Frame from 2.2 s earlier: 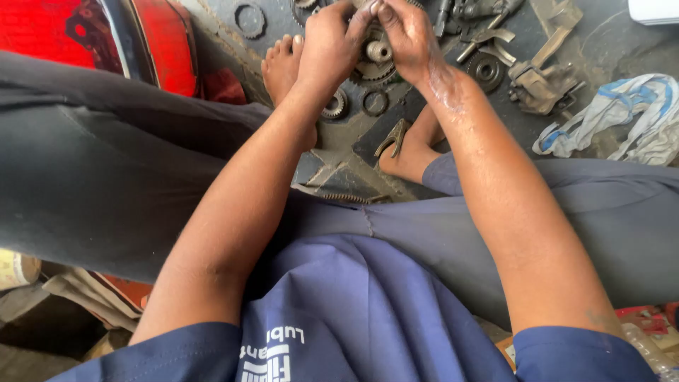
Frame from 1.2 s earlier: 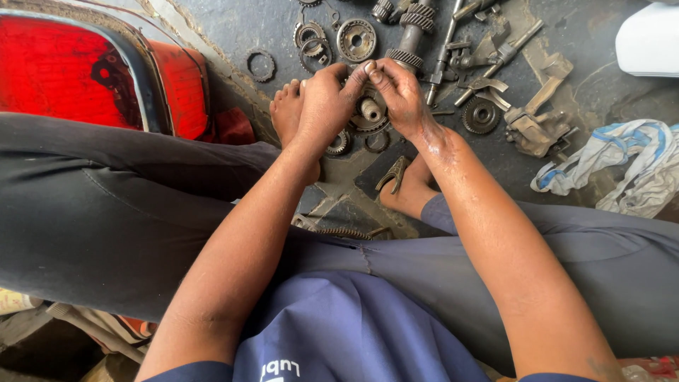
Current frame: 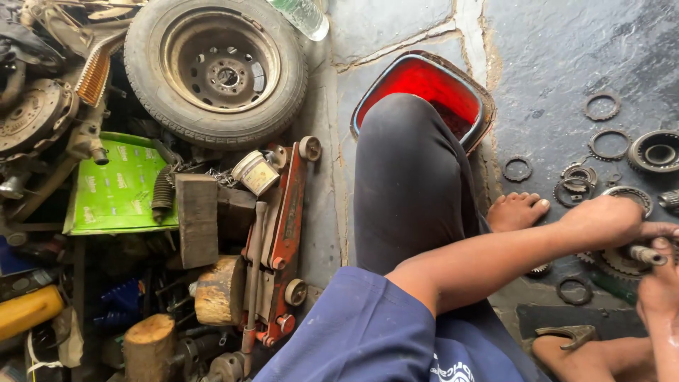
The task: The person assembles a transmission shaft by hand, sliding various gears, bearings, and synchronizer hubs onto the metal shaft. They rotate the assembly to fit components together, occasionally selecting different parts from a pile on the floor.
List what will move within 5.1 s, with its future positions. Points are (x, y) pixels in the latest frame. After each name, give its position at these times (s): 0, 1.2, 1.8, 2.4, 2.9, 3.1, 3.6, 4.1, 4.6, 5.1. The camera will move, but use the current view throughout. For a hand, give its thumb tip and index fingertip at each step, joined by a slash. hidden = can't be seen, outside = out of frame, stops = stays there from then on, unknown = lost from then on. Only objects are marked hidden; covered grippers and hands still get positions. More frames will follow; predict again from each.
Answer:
splined transmission shaft with fixed gear: (628, 258) (646, 283) (643, 281) (639, 281) (635, 274) (630, 271) (625, 275) (613, 272) (611, 265) (669, 299)
large toothed synchronizer hub: hidden (650, 274) (648, 275) (647, 274) (642, 270) (636, 265) (635, 272) (635, 274) (631, 273) outside
left hand: outside/(627, 231) outside/(633, 249) (677, 249)/(635, 248) (677, 253)/(628, 252) (670, 245)/(619, 248) (662, 243)/(620, 247) (640, 259)/(617, 246) (591, 243)/(603, 238) (610, 272)/(616, 261) (619, 284)/(624, 269)
right hand: (660, 247)/(647, 243) outside/(648, 259) (672, 261)/(651, 254) (668, 265)/(658, 255) (583, 292)/outside (582, 284)/outside (579, 288)/(667, 247) (591, 283)/(649, 247) (594, 284)/(642, 243) outside

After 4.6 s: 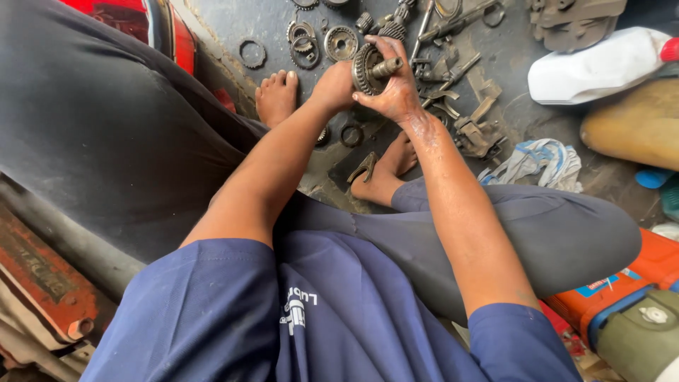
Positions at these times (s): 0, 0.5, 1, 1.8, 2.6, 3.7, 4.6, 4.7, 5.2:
splined transmission shaft with fixed gear: (359, 76) (396, 72) (341, 119) (403, 161) (397, 151) (399, 146) stops
large toothed synchronizer hub: (370, 70) (425, 68) (408, 91) (434, 110) (423, 114) (419, 109) (427, 103) (428, 101) (423, 103)
left hand: (362, 87)/(361, 76) (367, 83)/(365, 68) (379, 144)/(360, 127) (443, 154)/(425, 164) (434, 144)/(421, 170) (433, 144)/(422, 161) (436, 136)/(420, 156) stops
right hand: (355, 97)/(365, 37) (424, 86)/(417, 30) (453, 85)/(399, 56) (489, 108)/(417, 102) (465, 120)/(425, 125) (423, 138)/(427, 109) (448, 125)/(435, 104) (444, 128)/(436, 104) (433, 133)/(430, 102)

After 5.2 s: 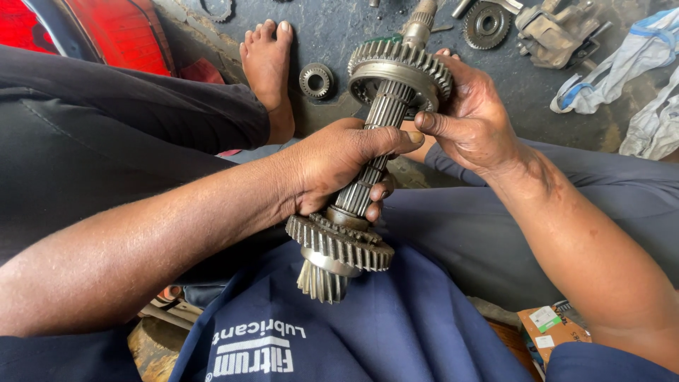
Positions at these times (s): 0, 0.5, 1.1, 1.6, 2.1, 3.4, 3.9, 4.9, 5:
splined transmission shaft with fixed gear: (373, 152) (372, 164) hidden hidden hidden hidden hidden (331, 162) (348, 153)
large toothed synchronizer hub: (400, 77) (402, 79) (397, 77) (393, 73) (401, 74) (413, 48) (433, 42) outside outside
left hand: (415, 136)/(407, 152) (413, 137)/(406, 154) (415, 133)/(401, 150) (411, 129)/(393, 146) (418, 134)/(408, 145) (409, 145)/(392, 156) (409, 160)/(393, 167) (370, 62)/(343, 43) (361, 72)/(335, 52)
right hand: (421, 121)/(412, 71) (422, 123)/(415, 70) (416, 118)/(408, 67) (415, 109)/(401, 60) (444, 96)/(411, 63) (444, 75)/(426, 34) (455, 81)/(448, 4) outside outside

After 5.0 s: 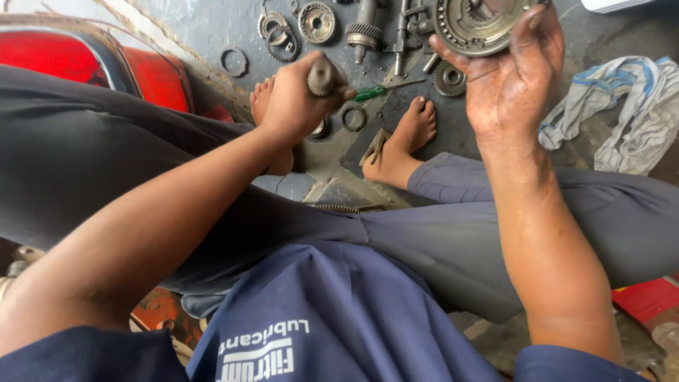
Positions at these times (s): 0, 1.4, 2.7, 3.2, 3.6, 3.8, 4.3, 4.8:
splined transmission shaft with fixed gear: (321, 87) (333, 87) (330, 70) stops
large toothed synchronizer hub: (486, 11) (474, 19) (431, 3) outside outside outside outside (417, 3)
left hand: (353, 92)/(333, 79) (323, 105)/(336, 71) unknown
right hand: (534, 16)/outside (515, 23)/(493, 2) outside outside outside outside outside outside

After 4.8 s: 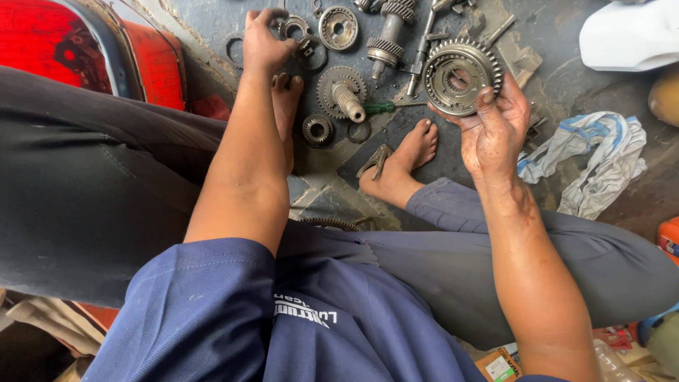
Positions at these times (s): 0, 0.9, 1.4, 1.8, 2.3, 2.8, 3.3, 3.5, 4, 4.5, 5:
large toothed synchronizer hub: (463, 79) (428, 112) (402, 137) (439, 113) (479, 102) (460, 154) (456, 151) (454, 153) (451, 156) (448, 158) (452, 152)
caged needle roller bearing: (364, 3) (364, 3) (364, 3) (364, 3) (364, 3) (364, 3) (364, 3) (364, 3) (364, 3) outside outside
metal bearing retainer plate: (291, 29) (279, 20) (272, 19) (279, 22) (281, 18) (270, 15) (259, 12) (261, 12) (266, 29) stops
left hand: (288, 40)/(280, 14) (286, 11)/(268, 4) (267, 15)/(253, 9) (267, 19)/(255, 3) (271, 18)/outside (268, 17)/(258, 2) (257, 12)/outside (256, 10)/outside unknown
right hand: (487, 86)/(475, 62) (430, 110)/(434, 91) (398, 139)/(402, 123) (446, 110)/(448, 96) (503, 91)/(505, 77) (455, 148)/(464, 132) (453, 151)/(456, 135) (450, 149)/(450, 129) (447, 148)/(450, 133) (449, 137)/(458, 127) (506, 68)/outside

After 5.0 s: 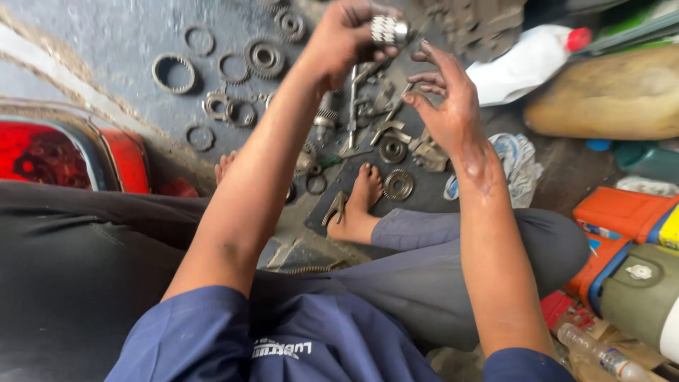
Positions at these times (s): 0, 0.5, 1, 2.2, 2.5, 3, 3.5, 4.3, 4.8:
caged needle roller bearing: (385, 30) (454, 140) (404, 184) (508, 96) (531, 99) (512, 88) (444, 205) (400, 226) (398, 223)
smooth steel bearing sleeve: (402, 32) (489, 139) (426, 179) (503, 105) (525, 110) (497, 98) (463, 211) (411, 231) (400, 231)
small helical gear: (274, 2) (274, 2) hidden hidden outside outside (424, 175) (412, 195) (404, 198)
left hand: (386, 29)/(396, 21) (452, 136)/(468, 122) (407, 179)/(422, 170) unknown
right hand: (402, 104)/(417, 56) (483, 160)/(514, 128) (426, 196)/(444, 180) (522, 110)/(506, 97) (546, 111)/(525, 99) (527, 100)/(530, 82) (455, 220)/(475, 214) (411, 242)/(409, 235) (401, 246)/(396, 237)

